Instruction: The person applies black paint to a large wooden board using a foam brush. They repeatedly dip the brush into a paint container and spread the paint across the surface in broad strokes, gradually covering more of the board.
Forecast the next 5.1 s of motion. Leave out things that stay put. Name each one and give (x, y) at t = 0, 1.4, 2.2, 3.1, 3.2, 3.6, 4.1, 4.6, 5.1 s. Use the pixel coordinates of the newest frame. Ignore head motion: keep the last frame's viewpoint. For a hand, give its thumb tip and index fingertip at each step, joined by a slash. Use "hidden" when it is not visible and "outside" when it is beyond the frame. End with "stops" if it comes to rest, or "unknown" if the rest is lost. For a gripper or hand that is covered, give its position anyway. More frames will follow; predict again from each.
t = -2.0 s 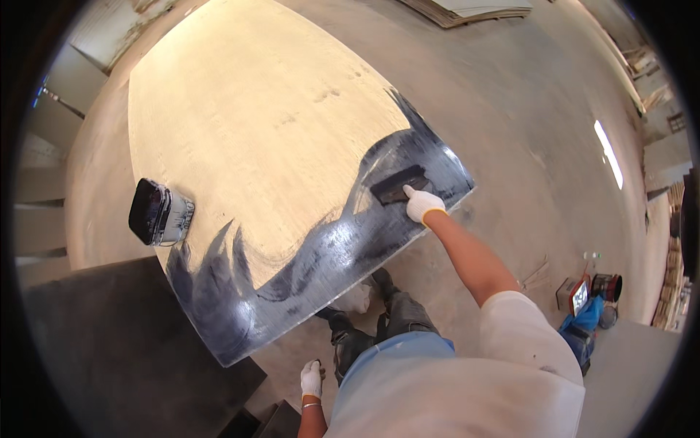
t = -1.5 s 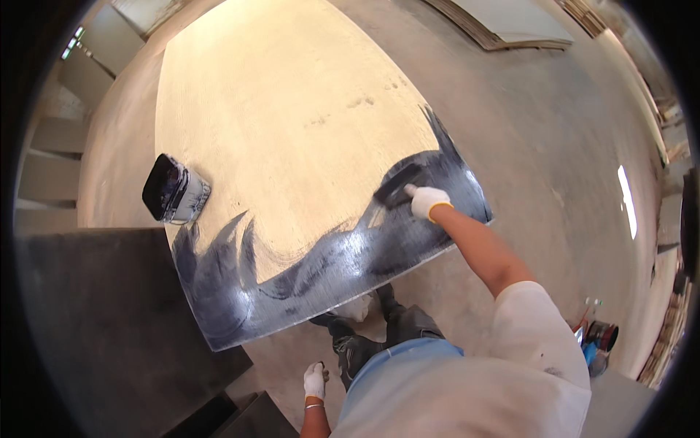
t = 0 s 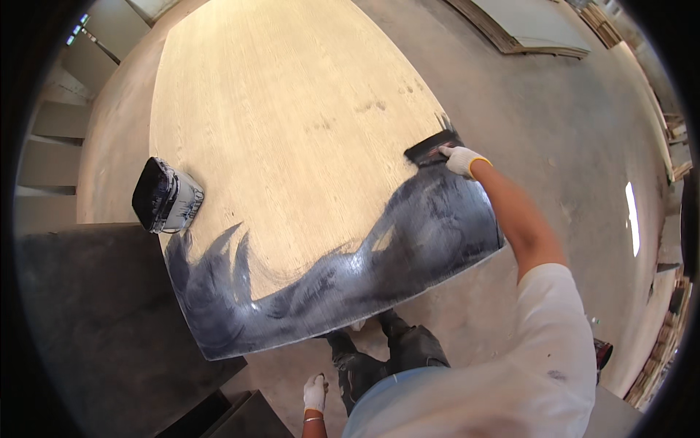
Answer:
wide black paint brush: (433, 149) (434, 155) (425, 200) (376, 262) (386, 242) (364, 258) (354, 241) (354, 288) (256, 339)
left hand: (320, 378)/(322, 377) (323, 372)/(325, 370) (326, 362)/(329, 358) (321, 356)/(323, 352) (319, 354)/(322, 350) (306, 356)/(309, 352) (302, 360)/(306, 355) (317, 332)/(324, 327) (266, 357)/(280, 361)
right hand: (453, 163)/(438, 149) (460, 176)/(444, 162) (444, 222)/(436, 201) (393, 286)/(387, 262) (394, 276)/(388, 252) (380, 278)/(374, 255) (366, 266)/(363, 244) (367, 315)/(372, 295) (272, 361)/(274, 358)

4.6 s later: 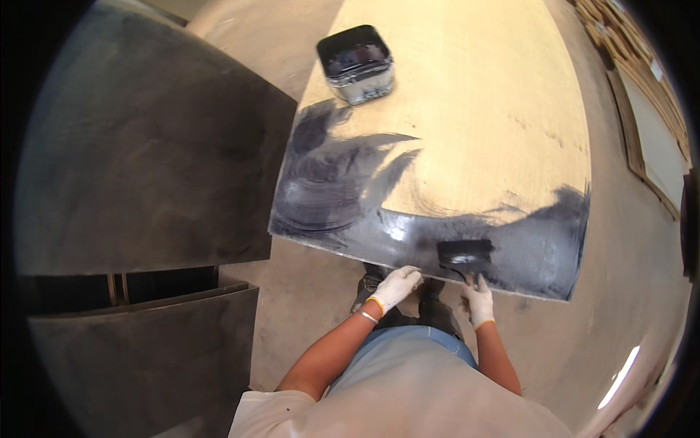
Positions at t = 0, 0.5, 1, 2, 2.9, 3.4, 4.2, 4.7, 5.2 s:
wide black paint brush: (465, 256) (342, 245) (347, 159) (305, 187) (341, 144) (353, 155) (374, 177) (382, 163) (374, 154)
left hand: (418, 273)/(419, 272) (343, 268)/(350, 279) (311, 210)/(317, 207) (297, 202)/(288, 205) (328, 153)/(320, 155) (334, 161)/(330, 161) (352, 177)/(347, 176) (363, 157)/(358, 151) (354, 156)/(350, 150)
right hand: (464, 284)/(473, 271) (346, 275)/(346, 273) (341, 180)/(338, 186) (412, 319)/(413, 312) (402, 312)/(406, 303) (388, 327)/(393, 320) (405, 322)/(410, 315) (402, 332)/(408, 323) (403, 335)/(411, 327)

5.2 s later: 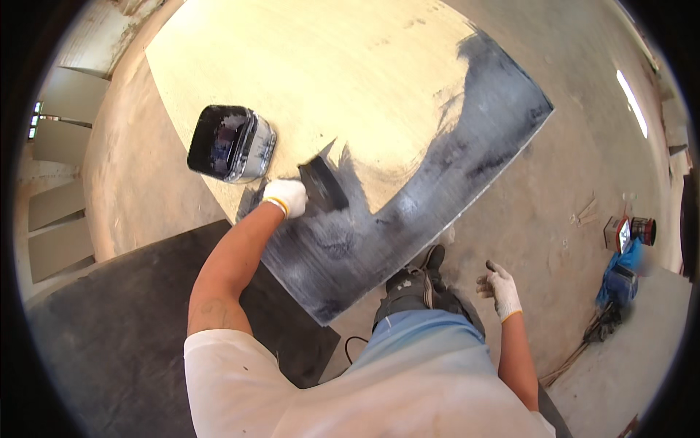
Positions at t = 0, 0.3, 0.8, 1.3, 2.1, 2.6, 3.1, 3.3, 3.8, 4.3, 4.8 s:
wide black paint brush: (322, 185) (339, 213) (294, 210) (278, 210) (364, 271) (370, 275) (396, 215) (389, 207) (382, 200) (360, 214) (372, 204)
left hand: (311, 204)/(303, 204) (328, 233)/(324, 236) (291, 225)/(290, 235) (292, 228)/(289, 236) (372, 288)/(367, 298) (372, 295)/(362, 300) (401, 227)/(392, 233) (391, 223)/(384, 234) (383, 220)/(377, 231) (355, 243)/(353, 244) (369, 224)/(363, 231)
right hand: (492, 271)/(490, 259) (484, 265)/(481, 254) (490, 260)/(486, 249) (483, 256)/(480, 246) (523, 240)/(516, 233) (536, 233)/(528, 225) (538, 232)/(532, 224) (537, 228)/(530, 220) (531, 237)/(522, 228) (535, 235)/(526, 226) (532, 240)/(523, 232)

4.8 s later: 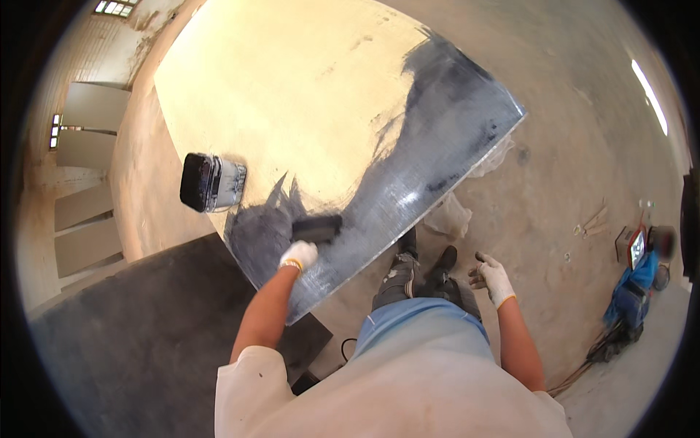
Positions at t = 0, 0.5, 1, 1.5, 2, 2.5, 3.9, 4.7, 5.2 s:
wide black paint brush: (316, 230) (320, 199) (393, 191) (354, 173) (353, 245) (341, 247) (204, 164) (198, 174) (221, 181)
left hand: (311, 248)/(310, 253) (321, 223)/(316, 227) (381, 210)/(375, 211) (350, 194)/(346, 199) (364, 254)/(372, 262) (353, 267)/(364, 267) (274, 342)/(279, 340) (206, 243)/(218, 236) (207, 212)/(219, 207)
right hand: (481, 266)/(477, 254) (478, 263)/(474, 249) (465, 266)/(464, 253) (469, 288)/(470, 276) (400, 274)/(396, 260) (351, 273)/(356, 257) (214, 166)/(218, 160) (205, 191)/(209, 182) (225, 194)/(231, 189)

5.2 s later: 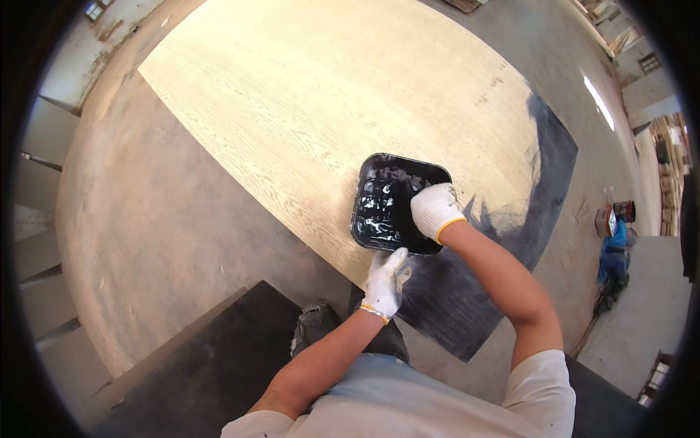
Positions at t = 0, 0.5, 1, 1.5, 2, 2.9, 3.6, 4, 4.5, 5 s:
wide black paint brush: (407, 203) (360, 150) (255, 106) (292, 105) (431, 169) (415, 204) (477, 221) (492, 227) (510, 197) (513, 211)
square black paint bucket: (398, 205) (341, 179) (254, 129) (229, 110) (221, 108) stops
left hand: (400, 250)/(397, 243) (321, 220)/(323, 211) (238, 162)/(245, 159) (210, 135)/(226, 129) (231, 184)/(224, 184) (262, 194)/(244, 206) (263, 199)/(243, 211) (258, 204)/(241, 214) (256, 200)/(244, 213) (260, 196)/(249, 210)
right hand: (428, 220)/(433, 213) (387, 183)/(378, 170) (284, 140)/(273, 121) (293, 150)/(311, 131) (430, 202)/(436, 187) (400, 234)/(418, 222) (470, 244)/(482, 234) (482, 248)/(495, 237) (508, 215)/(515, 199) (511, 236)/(516, 220)

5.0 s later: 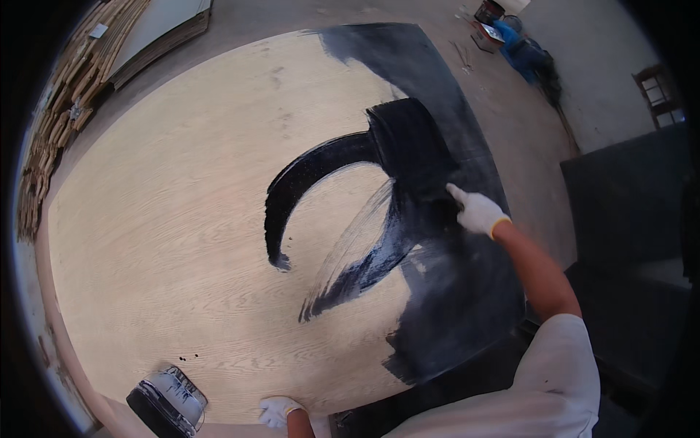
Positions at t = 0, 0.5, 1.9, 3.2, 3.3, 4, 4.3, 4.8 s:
wide black paint brush: (437, 183) (437, 232) (310, 170) (311, 179) (289, 183) (259, 252) (259, 282) (269, 289)
left hand: (260, 406)/(267, 416) (258, 406)/(267, 417) (270, 400)/(272, 414) (269, 399)/(267, 415) (268, 399)/(267, 415) (279, 400)/(279, 416) (278, 400)/(276, 417) (275, 395)/(270, 409)
right hand: (462, 212)/(449, 187) (456, 263)/(448, 231) (352, 197)/(335, 172) (351, 203)/(329, 180) (331, 199)/(307, 180) (297, 279)/(277, 252) (295, 310)/(272, 281) (305, 321)/(282, 292)

